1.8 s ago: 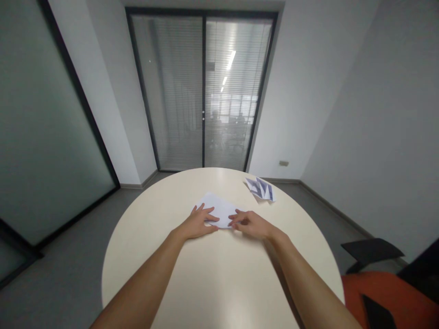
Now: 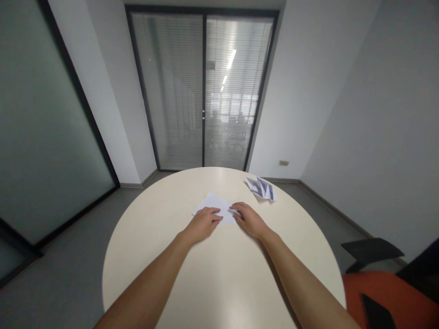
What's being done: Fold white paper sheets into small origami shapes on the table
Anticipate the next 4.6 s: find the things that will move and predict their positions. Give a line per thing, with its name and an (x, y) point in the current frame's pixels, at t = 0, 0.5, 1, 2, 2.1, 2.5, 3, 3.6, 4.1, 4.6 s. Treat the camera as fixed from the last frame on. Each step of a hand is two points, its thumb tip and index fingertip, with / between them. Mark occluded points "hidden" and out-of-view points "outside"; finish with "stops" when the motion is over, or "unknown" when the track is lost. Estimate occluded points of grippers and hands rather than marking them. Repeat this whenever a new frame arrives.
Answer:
left hand: (219, 221)/(224, 220) (225, 229)/(227, 222) (227, 233)/(231, 226) (222, 223)/(223, 216) (223, 223)/(224, 216) (227, 233)/(225, 216) (220, 220)/(220, 206) (215, 219)/(219, 209) (226, 227)/(225, 216) (220, 220)/(213, 209)
right hand: (235, 215)/(229, 209) (235, 215)/(230, 212) (235, 214)/(233, 210) (231, 228)/(225, 221) (232, 227)/(227, 221) (234, 224)/(230, 222) (234, 223)/(231, 223) (233, 228)/(228, 226) (232, 226)/(227, 225) (229, 226)/(227, 211)

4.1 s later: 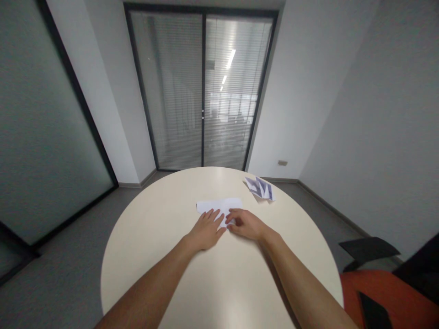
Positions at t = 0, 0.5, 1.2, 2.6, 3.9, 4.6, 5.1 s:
left hand: (225, 228)/(225, 216) (219, 221)/(212, 209) (227, 233)/(228, 216) (227, 235)/(229, 213) (227, 228)/(225, 215) stops
right hand: (231, 226)/(226, 225) (228, 227)/(227, 211) (230, 220)/(228, 218) (238, 216)/(231, 214) (229, 222)/(223, 214) (232, 220)/(226, 210) (233, 217)/(234, 207)

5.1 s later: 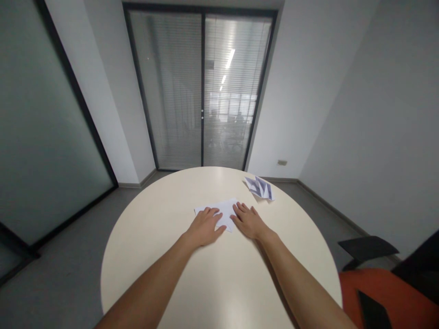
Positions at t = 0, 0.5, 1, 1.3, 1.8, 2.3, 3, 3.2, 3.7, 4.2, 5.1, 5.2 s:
left hand: (225, 226)/(223, 217) (221, 223)/(224, 220) (218, 221)/(223, 216) (220, 223)/(224, 216) (219, 231)/(225, 216) (223, 231)/(227, 216) (214, 211)/(221, 208) (212, 205)/(217, 203) (208, 206)/(209, 205) (205, 212)/(206, 212) stops
right hand: (232, 217)/(233, 206) (228, 220)/(224, 212) (227, 228)/(222, 216) (228, 224)/(224, 216) (229, 219)/(224, 216) (229, 216)/(223, 216) (232, 218)/(228, 207) (235, 213)/(232, 209) (239, 206)/(240, 197) (242, 215)/(241, 197) (241, 212)/(239, 205) (241, 212)/(239, 209)

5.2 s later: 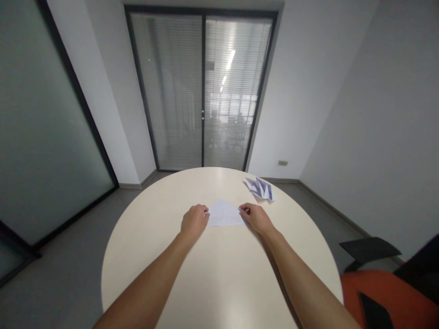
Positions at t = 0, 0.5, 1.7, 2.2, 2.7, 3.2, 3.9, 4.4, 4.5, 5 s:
left hand: (207, 214)/(208, 212) (214, 218)/(211, 216) (214, 213)/(211, 216) (208, 211)/(209, 213) (206, 213)/(209, 208) (207, 213)/(216, 210) stops
right hand: (242, 213)/(240, 209) (241, 214)/(238, 210) (241, 215)/(237, 208) (244, 211)/(241, 207) (245, 209)/(242, 205) (247, 210)/(243, 204) (232, 219)/(229, 209) (236, 214)/(232, 211) stops

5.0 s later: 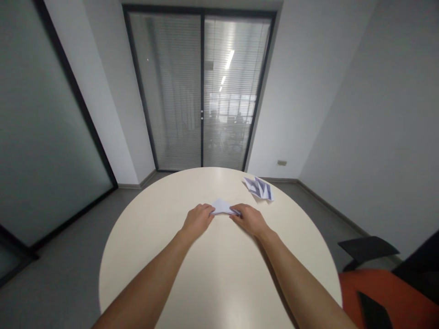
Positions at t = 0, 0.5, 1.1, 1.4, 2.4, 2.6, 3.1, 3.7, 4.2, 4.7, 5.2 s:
left hand: (213, 215)/(215, 211) (208, 213)/(214, 208) (204, 213)/(210, 213) (211, 214)/(216, 214) (214, 204)/(216, 204) (220, 205)/(221, 202) (225, 206)/(223, 201) (226, 209)/(224, 201) (223, 208)/(221, 197) (213, 206)/(216, 196) (208, 203)/(211, 198)
right hand: (233, 215)/(230, 209) (239, 215)/(231, 208) (245, 215)/(233, 210) (237, 214)/(228, 211) (229, 208)/(224, 205) (225, 208)/(221, 200) (226, 205)/(224, 197) (227, 205)/(225, 201) (223, 210)/(223, 196) (231, 207)/(226, 193) (234, 204)/(228, 199)

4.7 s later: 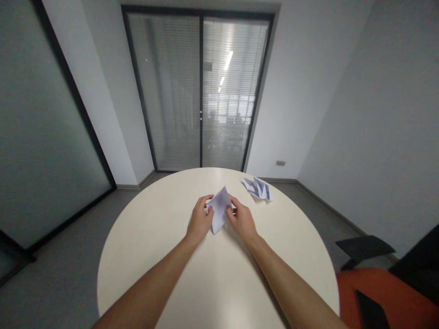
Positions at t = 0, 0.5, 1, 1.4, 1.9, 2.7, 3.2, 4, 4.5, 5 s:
white folded paper sheet: (219, 209) (218, 208) (219, 207) (217, 207) (219, 206) (218, 213) (221, 218) (223, 224) stops
left hand: (211, 207)/(213, 197) (206, 204)/(208, 199) (207, 203)/(207, 202) (206, 203)/(206, 202) (208, 204)/(210, 202) (219, 222)/(222, 217) (223, 229)/(225, 220) (223, 231)/(230, 224) (221, 228)/(224, 218) (218, 228)/(220, 225)
right hand: (228, 208)/(224, 194) (231, 205)/(225, 200) (232, 203)/(227, 199) (218, 225)/(220, 198) (227, 211)/(224, 202) (229, 223)/(219, 222) (230, 216)/(224, 215) (229, 218)/(220, 212) (230, 223)/(222, 219) (224, 234)/(219, 227)

